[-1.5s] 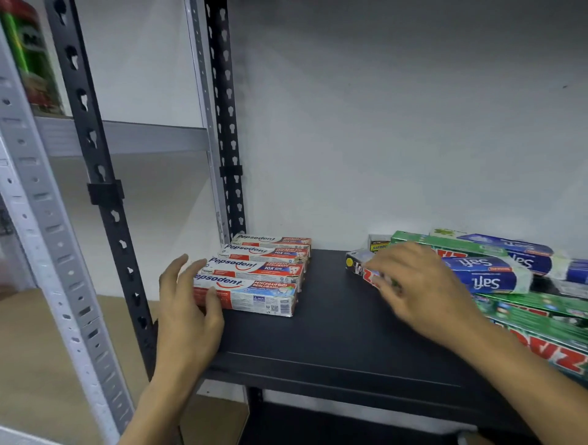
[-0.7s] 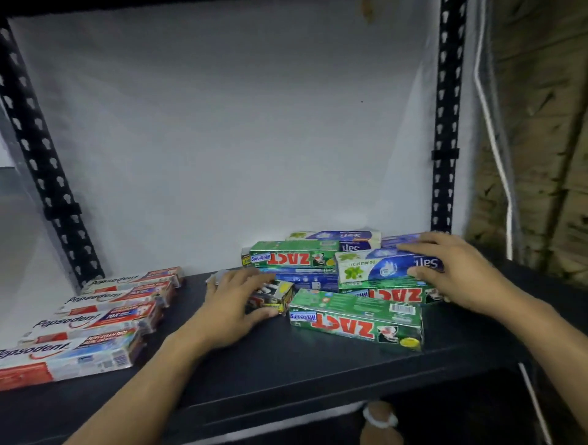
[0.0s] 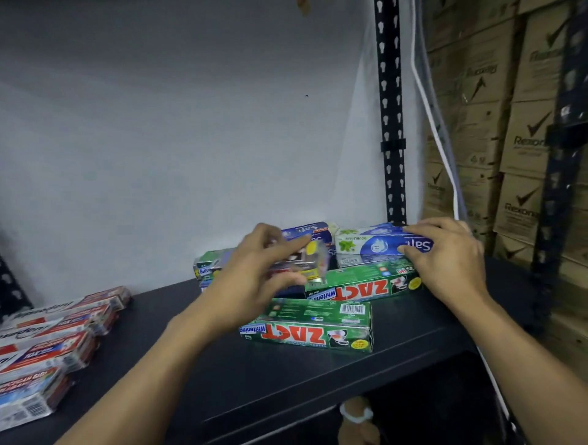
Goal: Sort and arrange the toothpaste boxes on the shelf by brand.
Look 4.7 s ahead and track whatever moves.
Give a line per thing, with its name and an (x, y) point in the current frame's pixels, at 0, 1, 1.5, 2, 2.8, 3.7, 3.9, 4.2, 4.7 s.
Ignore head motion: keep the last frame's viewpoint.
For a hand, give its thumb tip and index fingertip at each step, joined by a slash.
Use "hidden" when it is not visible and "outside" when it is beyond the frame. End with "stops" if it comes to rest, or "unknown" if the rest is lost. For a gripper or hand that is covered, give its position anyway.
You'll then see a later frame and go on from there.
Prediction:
silver Zact Smokers toothpaste box: (280, 262) (350, 258) (355, 260) (357, 249) stops
green Zact Whitening toothpaste box: (308, 325) (308, 325) (309, 324) (338, 308) (377, 287) stops
green Zact Whitening toothpaste box: (230, 260) (230, 260) (230, 260) (230, 260) (244, 268) (298, 219) (313, 224) (311, 225) (319, 226)
blue Safi toothpaste box: (244, 291) (244, 291) (244, 291) (244, 291) (244, 291) (265, 281) (267, 281) (271, 284) (258, 266)
left hand: (305, 277)/(309, 237) (325, 267)/(312, 236) (284, 318)/(280, 280) (288, 348)/(279, 292) (224, 280)/(221, 263) (230, 299)/(218, 264) (225, 297)/(222, 275) (231, 303)/(229, 288) (210, 271)/(207, 266)
right hand: (403, 247)/(409, 229) (410, 226)/(401, 223) (355, 264)/(349, 240) (340, 318)/(323, 297) (371, 287)/(356, 277) (303, 225)/(299, 203) (316, 229)/(314, 210) (303, 236)/(301, 212) (260, 285)/(244, 242)

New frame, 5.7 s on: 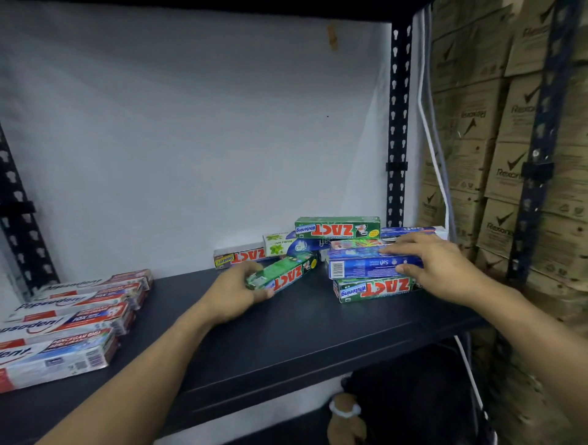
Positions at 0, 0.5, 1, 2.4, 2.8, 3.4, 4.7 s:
silver Zact Smokers toothpaste box: (244, 256) (244, 256) (244, 256) (228, 235) (245, 228) (227, 249) (219, 267)
green Zact Whitening toothpaste box: (282, 272) (320, 281) hidden (313, 266) stops
left hand: (272, 292)/(263, 270) (322, 309)/(316, 277) (220, 297)/(219, 282) (211, 223)/(194, 206) (231, 263)/(225, 248) (221, 259)/(214, 250) (192, 277)/(197, 260)
right hand: (396, 267)/(381, 245) (357, 270)/(347, 248) (266, 279)/(257, 259) (225, 250)/(227, 215) (239, 229)/(249, 219) (239, 229)/(245, 207) (245, 267)/(233, 254)

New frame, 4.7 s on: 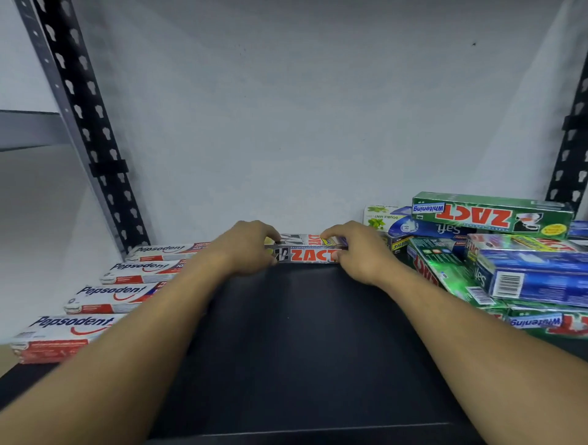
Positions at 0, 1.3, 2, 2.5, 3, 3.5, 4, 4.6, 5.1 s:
silver Zact Smokers toothpaste box: (305, 250) (283, 248) (284, 249) (284, 248) (284, 247) (286, 248) (279, 246) stops
green Zact Whitening toothpaste box: (490, 216) (490, 216) (490, 216) (490, 216) (490, 216) (490, 216) (489, 214) (480, 211) (477, 215)
blue Safi toothpaste box: (424, 225) (424, 225) (424, 225) (424, 225) (424, 225) (424, 225) (424, 225) (425, 222) (406, 220)
left hand: (274, 258)/(280, 238) (203, 251)/(223, 240) (223, 246)/(234, 232) (242, 251)/(252, 237) (242, 252)/(253, 237) (239, 251)/(252, 238) (375, 259)/(362, 235) (406, 245)/(378, 223) (391, 253)/(379, 235)
right hand: (336, 253)/(322, 234) (310, 254)/(308, 234) (309, 252)/(310, 229) (317, 252)/(312, 232) (317, 253)/(313, 232) (322, 250)/(320, 227) (416, 223)/(406, 199) (442, 226)/(421, 198) (411, 227)/(382, 215)

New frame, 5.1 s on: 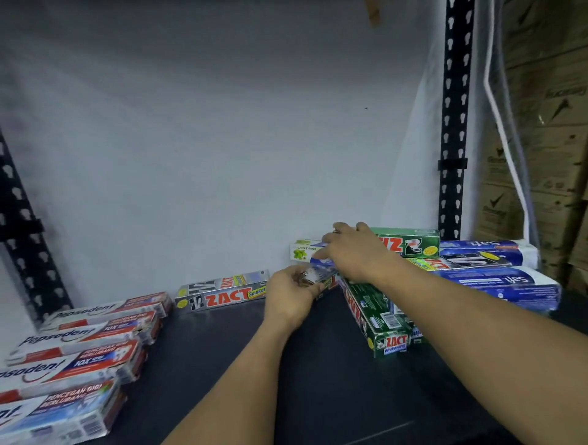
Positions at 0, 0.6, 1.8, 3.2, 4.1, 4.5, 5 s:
silver Zact Smokers toothpaste box: (322, 279) (263, 287) (243, 279) (234, 313) (225, 312) stops
green Zact Whitening toothpaste box: (386, 243) (401, 242) stops
blue Safi toothpaste box: (331, 253) (342, 254) (347, 257) stops
left hand: (321, 285)/(310, 270) (225, 283)/(229, 285) (230, 273)/(235, 278) (112, 333)/(122, 328) (162, 319)/(169, 306) (173, 326)/(175, 311) (168, 326)/(171, 311)
right hand: (336, 259)/(311, 251) (343, 267)/(320, 254) (284, 263)/(300, 225) (272, 306)/(249, 290) (263, 306)/(256, 287) (268, 310)/(269, 285) (266, 313)/(265, 286)

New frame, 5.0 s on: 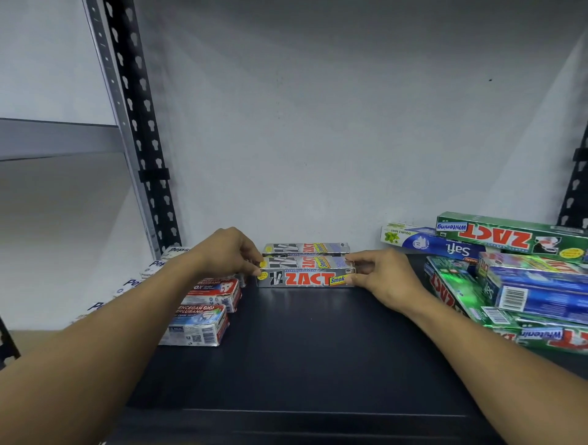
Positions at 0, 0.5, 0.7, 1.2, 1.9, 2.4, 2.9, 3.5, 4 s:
silver Zact Smokers toothpaste box: (533, 263) (533, 263) (533, 263) (533, 263) (533, 263) (533, 263) (530, 267) (582, 261) (565, 261)
green Zact Whitening toothpaste box: (510, 237) (510, 237) (510, 237) (510, 237) (510, 237) (510, 237) (510, 237) (510, 237) (476, 253)
blue Safi toothpaste box: (544, 293) (544, 293) (544, 293) (544, 293) (544, 293) outside (583, 307) (568, 304) (542, 292)
left hand: (260, 275)/(262, 263) (260, 273)/(262, 262) (263, 273)/(263, 261) (262, 273)/(262, 263) (327, 273)/(327, 263) (549, 302)/(525, 261) (531, 299)/(521, 272) (538, 302)/(521, 277) (511, 255)/(500, 252)
right hand: (347, 282)/(347, 257) (347, 281)/(348, 256) (348, 281)/(352, 258) (348, 283)/(353, 260) (408, 247)/(403, 231) outside outside outside outside

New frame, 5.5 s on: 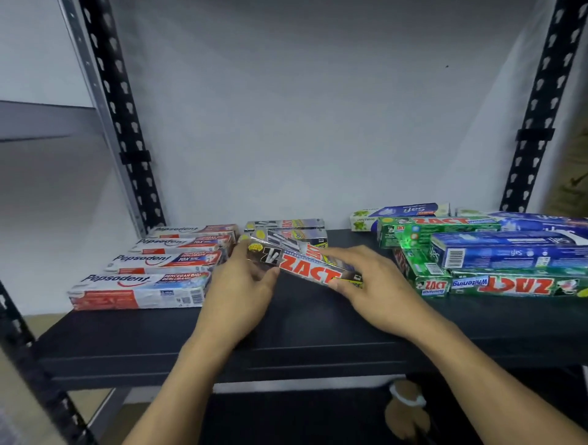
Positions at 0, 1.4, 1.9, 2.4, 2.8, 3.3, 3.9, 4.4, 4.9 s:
silver Zact Smokers toothpaste box: (303, 262) (278, 262) (282, 261) stops
left hand: (278, 265)/(263, 238) (225, 254)/(226, 238) (240, 267)/(242, 253) (241, 267)/(243, 254) (228, 268)/(230, 252) (222, 268)/(229, 251) (237, 270)/(241, 253) (274, 264)/(276, 255) (409, 236)/(407, 213)
right hand: (333, 280)/(322, 246) (327, 269)/(321, 249) (327, 269)/(324, 248) (326, 268)/(325, 248) (325, 270)/(328, 241) (326, 271)/(323, 247) (328, 271)/(324, 248) (370, 243)/(361, 224) (556, 273)/(544, 243)

